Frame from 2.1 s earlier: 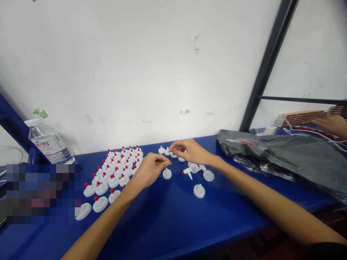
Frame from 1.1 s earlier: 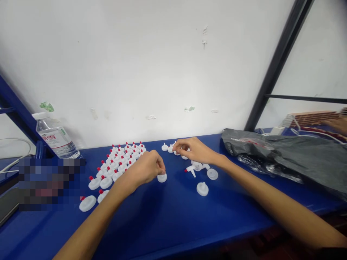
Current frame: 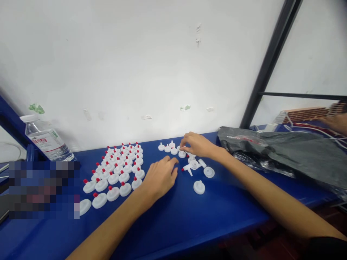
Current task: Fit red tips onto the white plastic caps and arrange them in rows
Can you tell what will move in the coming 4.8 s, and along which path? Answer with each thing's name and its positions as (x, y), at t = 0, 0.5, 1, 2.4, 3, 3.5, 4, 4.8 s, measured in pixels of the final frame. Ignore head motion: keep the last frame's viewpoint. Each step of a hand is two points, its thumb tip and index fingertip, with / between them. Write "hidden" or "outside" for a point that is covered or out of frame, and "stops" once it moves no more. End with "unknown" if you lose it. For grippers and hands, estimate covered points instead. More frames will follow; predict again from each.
white plastic cap: (182, 154) (177, 157) (176, 159) (175, 164) (175, 164) (175, 164) (169, 167) (160, 214)
small red tip: (183, 170) (178, 161) (173, 153) hidden (173, 151) (172, 156) (172, 160) (115, 194)
left hand: (176, 167)/(178, 164) (183, 170)/(183, 170) (172, 157)/(176, 155) (177, 159)/(182, 157) (173, 153)/(175, 154) (172, 156)/(175, 157) (174, 160)/(174, 160) (169, 198)/(170, 199)
right hand: (181, 150)/(182, 149) (176, 153)/(178, 154) (175, 154)/(178, 156) (176, 147)/(183, 154) (177, 146)/(183, 153) (177, 147)/(185, 153) (176, 148)/(182, 154) (165, 164)/(161, 166)

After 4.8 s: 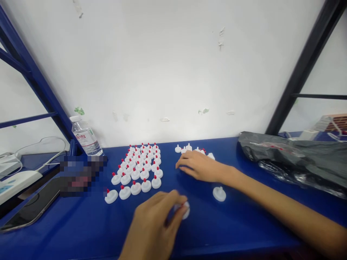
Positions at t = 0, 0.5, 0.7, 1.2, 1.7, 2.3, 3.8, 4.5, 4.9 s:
white plastic cap: (184, 210) (97, 214) (101, 209) (106, 201) stops
white plastic cap: (219, 194) (219, 194) (219, 194) (219, 194) (219, 194) (219, 194) (219, 194) (214, 193) (180, 194)
small red tip: (139, 187) (94, 210) (98, 204) (102, 196) stops
left hand: (189, 198)/(190, 199) (99, 207)/(98, 208) (101, 204)/(100, 201) (117, 199)/(107, 179) (119, 193)/(111, 176) (121, 195)/(110, 175) (112, 191)/(100, 174) (219, 209)/(224, 191) (180, 203)/(188, 192)
right hand: (184, 165)/(179, 166) (171, 173)/(163, 176) (169, 188)/(167, 188) (159, 198)/(154, 198) (155, 200)/(144, 198) (144, 201)/(128, 197) (192, 146)/(189, 147) (204, 154)/(204, 156) (209, 152)/(208, 155)

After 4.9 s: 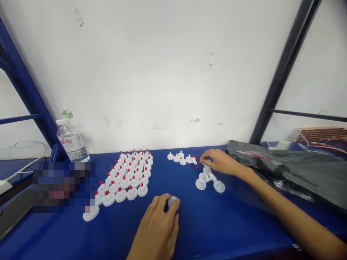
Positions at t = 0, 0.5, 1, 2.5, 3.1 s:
white plastic cap: (173, 203) (157, 204) (156, 204) (131, 216) (102, 215)
small red tip: hidden (195, 159) (189, 156) (133, 208) (105, 205)
left hand: (172, 214)/(180, 201) (157, 218)/(163, 201) (156, 218)/(164, 203) (160, 243)/outside (163, 243)/(163, 257)
right hand: (201, 161)/(200, 163) (198, 166)/(197, 168) (193, 161)/(189, 159) (131, 211)/(131, 211) (104, 212)/(103, 206)

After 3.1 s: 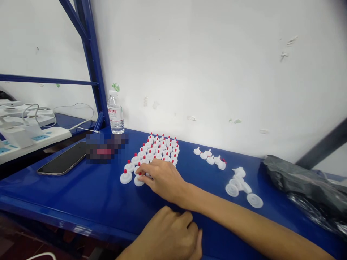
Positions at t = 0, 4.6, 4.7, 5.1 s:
white plastic cap: (222, 165) (213, 167) (212, 167) (207, 176)
small red tip: hidden (213, 161) (213, 161) (207, 170)
right hand: (139, 179)/(137, 174) (214, 163)/(211, 163) (214, 163)/(210, 163) (207, 174)/(204, 173)

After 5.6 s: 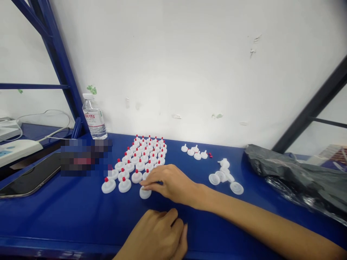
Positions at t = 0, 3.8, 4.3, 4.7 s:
white plastic cap: (145, 192) (138, 182) stops
white plastic cap: hidden (191, 176) (190, 177) (183, 193)
small red tip: (143, 185) (138, 175) stops
small red tip: hidden (213, 151) (214, 149) (192, 170)
left hand: (178, 223)/(177, 237) (179, 199)/(183, 189) (192, 193)/(197, 184) (173, 201)/(191, 196)
right hand: (143, 191)/(140, 188) (212, 156)/(211, 154) (214, 149)/(212, 150) (193, 173)/(188, 172)

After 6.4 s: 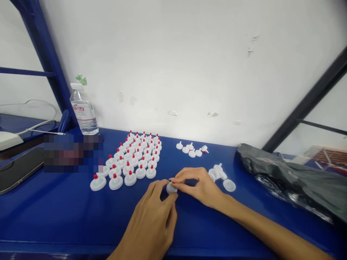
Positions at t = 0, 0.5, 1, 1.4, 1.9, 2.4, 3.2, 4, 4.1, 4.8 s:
white plastic cap: (171, 188) (145, 189) (141, 184) (139, 183) (140, 180) stops
white plastic cap: (204, 149) (204, 149) (204, 149) (204, 149) (204, 149) (204, 149) (190, 170) (188, 167) (188, 168) (186, 162)
small red tip: (171, 182) (144, 181) (140, 176) (138, 175) (140, 174) stops
left hand: (169, 201)/(178, 195) (189, 232)/(188, 226) (192, 235)/(190, 225) (193, 237)/(187, 227) unknown
right hand: (173, 186)/(170, 185) (146, 187)/(141, 184) (144, 179)/(139, 177) (139, 176)/(138, 177) (185, 141)/(182, 145) (215, 147)/(212, 146) (215, 151)/(211, 150) (206, 151)/(207, 151) stops

